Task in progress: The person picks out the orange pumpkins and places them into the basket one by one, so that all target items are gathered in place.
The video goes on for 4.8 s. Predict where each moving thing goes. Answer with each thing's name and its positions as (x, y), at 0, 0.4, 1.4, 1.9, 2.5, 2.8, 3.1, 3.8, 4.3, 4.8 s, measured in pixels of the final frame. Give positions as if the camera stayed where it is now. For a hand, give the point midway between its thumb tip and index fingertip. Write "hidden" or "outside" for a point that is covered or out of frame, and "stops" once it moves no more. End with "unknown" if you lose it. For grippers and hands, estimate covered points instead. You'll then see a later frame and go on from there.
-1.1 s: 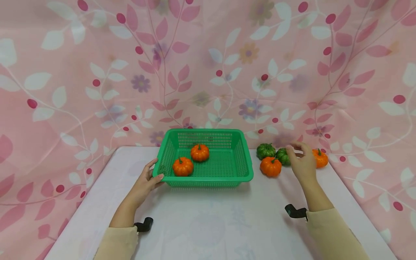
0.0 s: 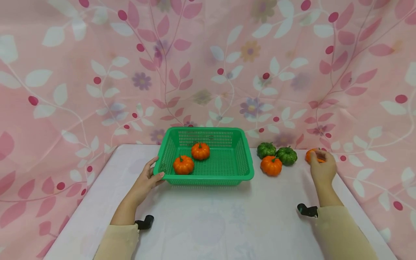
right hand: (315, 152) (321, 153) (324, 155) (324, 155) (324, 156) (322, 156) (323, 156) (323, 154) stops

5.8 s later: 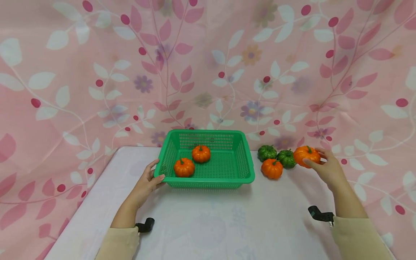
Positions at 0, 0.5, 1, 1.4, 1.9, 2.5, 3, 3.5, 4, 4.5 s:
small orange pumpkin: (307, 157) (297, 157) (285, 157) (274, 157) (262, 157) (251, 157) (242, 158) (234, 158) (226, 159) (221, 161)
right hand: (310, 153) (299, 154) (288, 153) (277, 154) (265, 154) (253, 155) (243, 155) (234, 155) (226, 156) (220, 158)

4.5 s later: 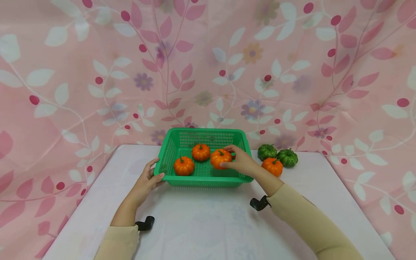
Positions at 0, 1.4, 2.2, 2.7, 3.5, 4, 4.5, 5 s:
small orange pumpkin: (221, 160) (217, 166) stops
right hand: (220, 157) (216, 163) (215, 164) (215, 163) (217, 157) (224, 157) (231, 158) (242, 160)

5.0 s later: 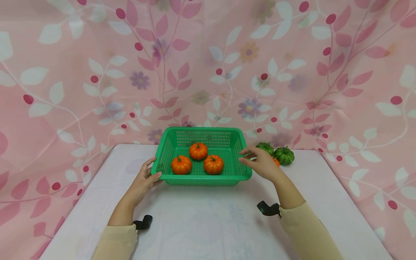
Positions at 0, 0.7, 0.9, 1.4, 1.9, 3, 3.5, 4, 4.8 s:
right hand: (239, 158) (256, 161) (258, 162) (264, 165) (272, 165) (271, 161) (268, 159) (268, 161) (269, 157)

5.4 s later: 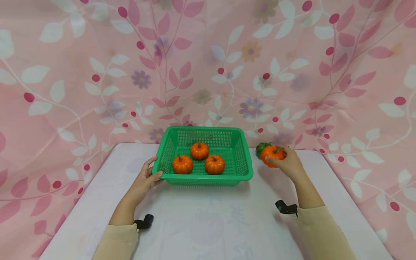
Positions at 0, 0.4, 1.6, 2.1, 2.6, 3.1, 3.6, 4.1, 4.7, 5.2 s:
small orange pumpkin: (272, 156) (271, 151) (251, 139) (241, 138) (232, 139) (229, 138) (224, 143) (222, 146) stops
right hand: (271, 152) (269, 147) (248, 134) (237, 133) (228, 134) (224, 135) (219, 139) (218, 142) (217, 144) (217, 146)

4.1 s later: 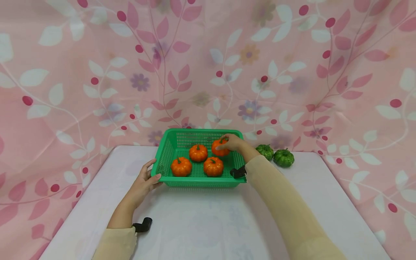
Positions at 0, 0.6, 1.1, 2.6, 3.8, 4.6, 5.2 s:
right hand: (217, 144) (216, 146) (216, 147) (218, 149) (218, 142) (222, 140) (228, 144)

